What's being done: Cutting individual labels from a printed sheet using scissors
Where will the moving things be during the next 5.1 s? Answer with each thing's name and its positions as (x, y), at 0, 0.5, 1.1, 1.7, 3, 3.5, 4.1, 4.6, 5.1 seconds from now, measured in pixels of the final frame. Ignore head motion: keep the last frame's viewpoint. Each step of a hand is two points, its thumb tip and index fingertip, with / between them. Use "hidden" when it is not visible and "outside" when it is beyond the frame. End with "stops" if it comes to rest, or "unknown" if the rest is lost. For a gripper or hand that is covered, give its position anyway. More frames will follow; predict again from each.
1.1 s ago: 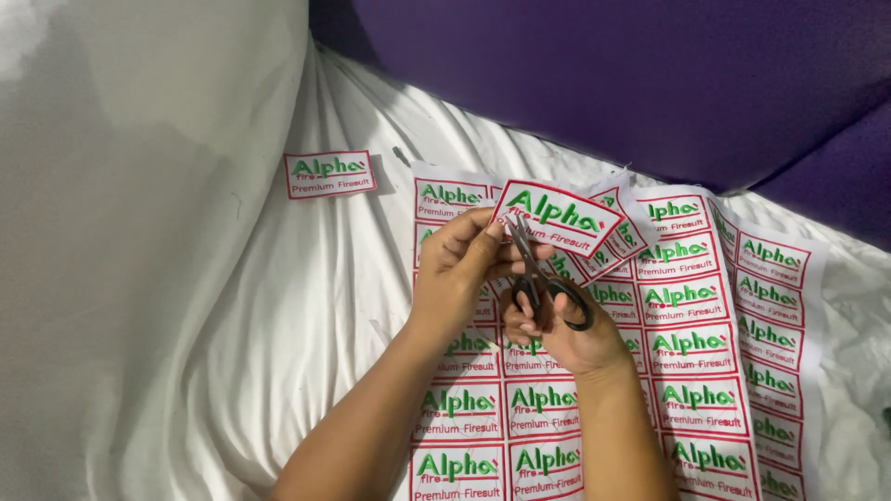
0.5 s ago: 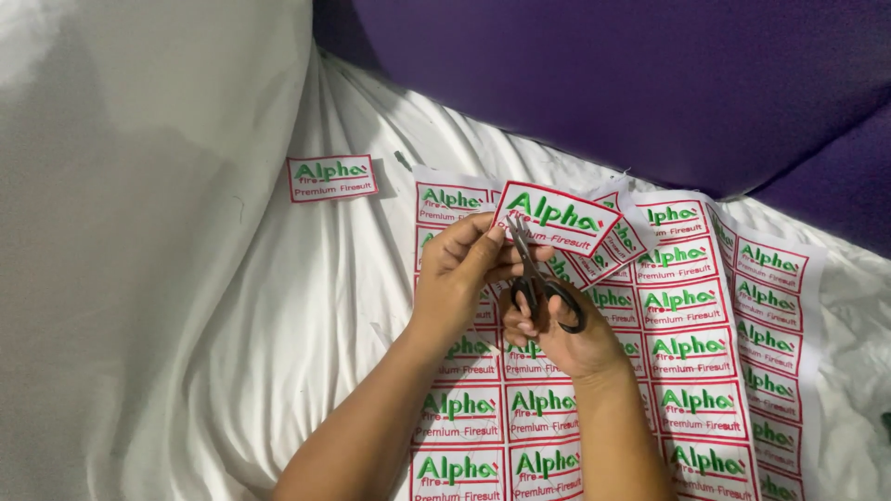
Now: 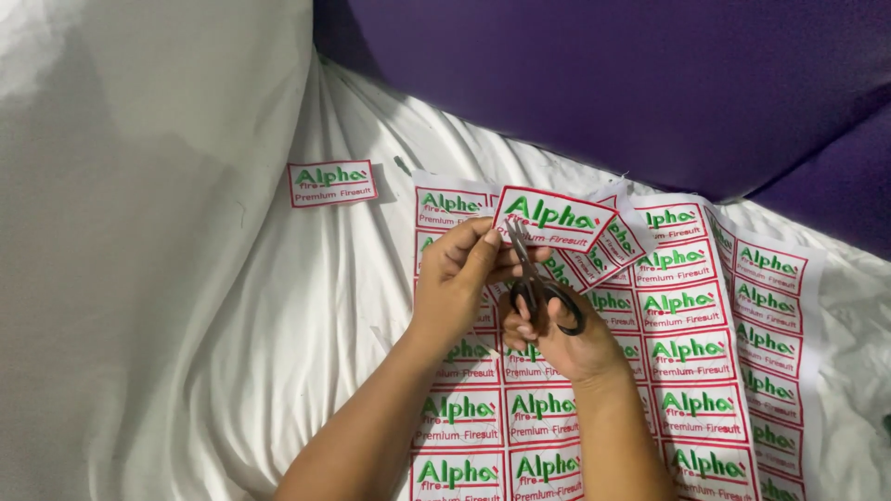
black-handled scissors: (533, 281) (526, 281) (531, 280) (533, 280) (530, 280) (532, 281) (525, 287) (512, 278) (515, 274)
cut-out Alpha label: (554, 220) (553, 225) (558, 220) (559, 237) (554, 243) (547, 237) (535, 249) (531, 232) (527, 222)
left hand: (496, 236)/(517, 230) (487, 236)/(499, 213) (488, 229)/(501, 224) (490, 229)/(504, 223) (494, 229)/(491, 217) (500, 234)/(499, 210) (494, 229)/(501, 205) (484, 228)/(488, 197) (478, 226)/(481, 193)
right hand: (552, 298)/(521, 318) (532, 305)/(512, 313) (541, 301)/(514, 314) (547, 300)/(516, 312) (546, 301)/(519, 317) (549, 300)/(519, 318) (531, 312)/(516, 321) (497, 309)/(512, 295) (511, 299)/(531, 286)

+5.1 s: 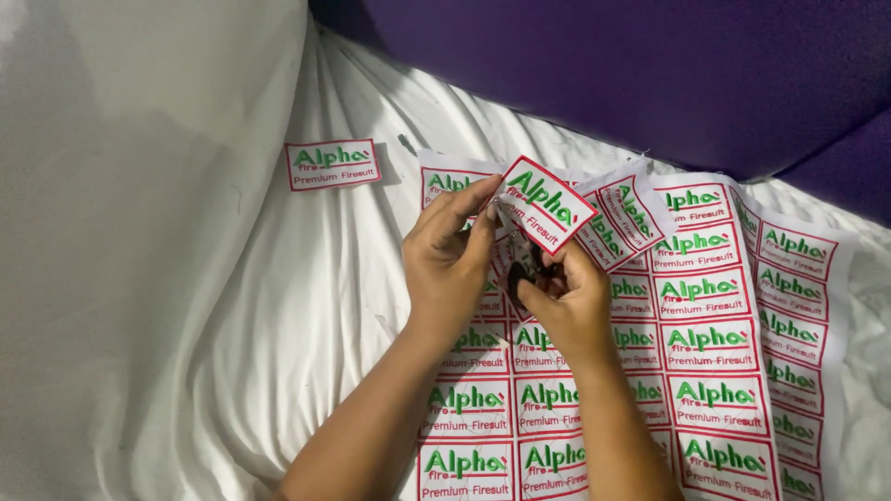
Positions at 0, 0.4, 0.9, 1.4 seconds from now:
cut-out Alpha label: (542, 205) (529, 205) (532, 217) (528, 219)
left hand: (488, 209)/(492, 174) (484, 206)/(475, 182) (489, 206)/(491, 193) (481, 203)/(486, 195)
right hand: (522, 284)/(543, 270) (522, 281)/(550, 267) (528, 274)/(559, 264) (528, 271)/(568, 263)

